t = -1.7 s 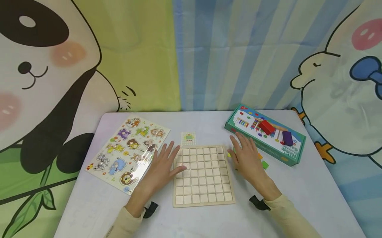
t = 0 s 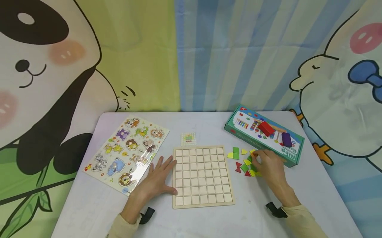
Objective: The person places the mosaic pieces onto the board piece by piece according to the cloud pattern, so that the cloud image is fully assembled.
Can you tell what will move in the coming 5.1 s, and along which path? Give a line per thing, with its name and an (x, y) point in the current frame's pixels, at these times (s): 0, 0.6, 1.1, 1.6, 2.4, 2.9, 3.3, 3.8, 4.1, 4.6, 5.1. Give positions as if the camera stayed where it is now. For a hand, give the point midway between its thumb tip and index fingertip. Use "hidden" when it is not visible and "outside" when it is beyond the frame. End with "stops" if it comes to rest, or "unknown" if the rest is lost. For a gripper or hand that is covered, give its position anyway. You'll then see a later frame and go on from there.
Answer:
orange square tile: (258, 159) (205, 157) (201, 159) stops
yellow quarter-circle tile: (252, 152) (252, 152) (252, 152) (252, 152) (252, 152) hidden hidden hidden hidden (232, 150) (210, 155)
right hand: (251, 158) (204, 159) (198, 161) (199, 161) (206, 158) (234, 150) (249, 151) (251, 151) (250, 151) (230, 151) (208, 157)

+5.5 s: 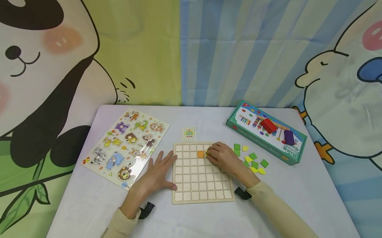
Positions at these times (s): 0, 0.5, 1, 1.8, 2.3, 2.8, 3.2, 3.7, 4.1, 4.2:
yellow quarter-circle tile: (245, 148) (245, 148) (245, 148) hidden hidden hidden (248, 150) (228, 153) (217, 160) (216, 160)
right hand: (204, 156) (204, 158) (212, 155) (244, 147) (244, 149) (245, 150) (245, 150) (226, 154) (215, 162) (215, 162)

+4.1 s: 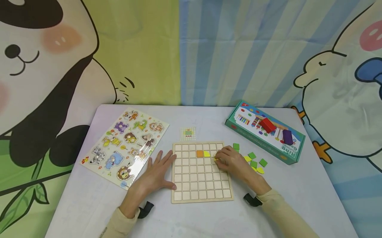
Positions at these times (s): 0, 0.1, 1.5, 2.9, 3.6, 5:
yellow quarter-circle tile: (260, 170) (260, 170) (260, 170) (259, 169) (260, 168) (217, 168)
right hand: (215, 161) (214, 162) (213, 165) (260, 171) (260, 172) (217, 172)

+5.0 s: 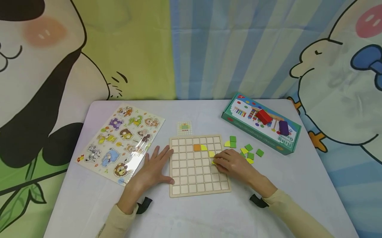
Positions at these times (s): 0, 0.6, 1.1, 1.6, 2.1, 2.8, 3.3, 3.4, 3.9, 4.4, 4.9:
green square tile: (260, 153) (260, 153) (260, 153) (260, 153) (259, 153) (259, 153) (260, 152) (259, 152) (235, 146) (207, 151) (204, 153)
right hand: (214, 166) (213, 167) (212, 165) (217, 162) (241, 151) (259, 155) (259, 156) (259, 155) (232, 149) (206, 155) (203, 158)

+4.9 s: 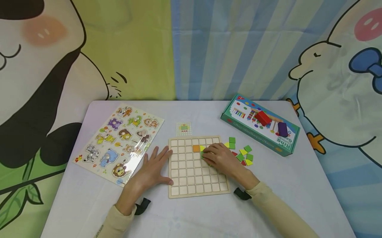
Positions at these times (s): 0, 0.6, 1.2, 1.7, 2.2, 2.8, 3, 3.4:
green square tile: (232, 140) (232, 140) (232, 140) (231, 139) (232, 140) (232, 139) (232, 139) (218, 146)
right hand: (202, 159) (204, 156) (226, 142) (231, 142) (233, 142) (233, 143) (232, 142) (219, 150)

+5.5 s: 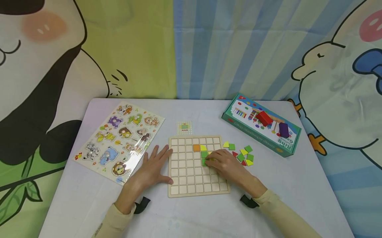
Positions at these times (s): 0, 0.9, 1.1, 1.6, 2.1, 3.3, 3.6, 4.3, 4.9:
green square tile: (232, 147) (231, 147) (231, 147) (231, 146) (228, 145) (196, 155) stops
right hand: (207, 165) (229, 148) (230, 149) (231, 150) (228, 148) (195, 159) (195, 159) (196, 160) (222, 148)

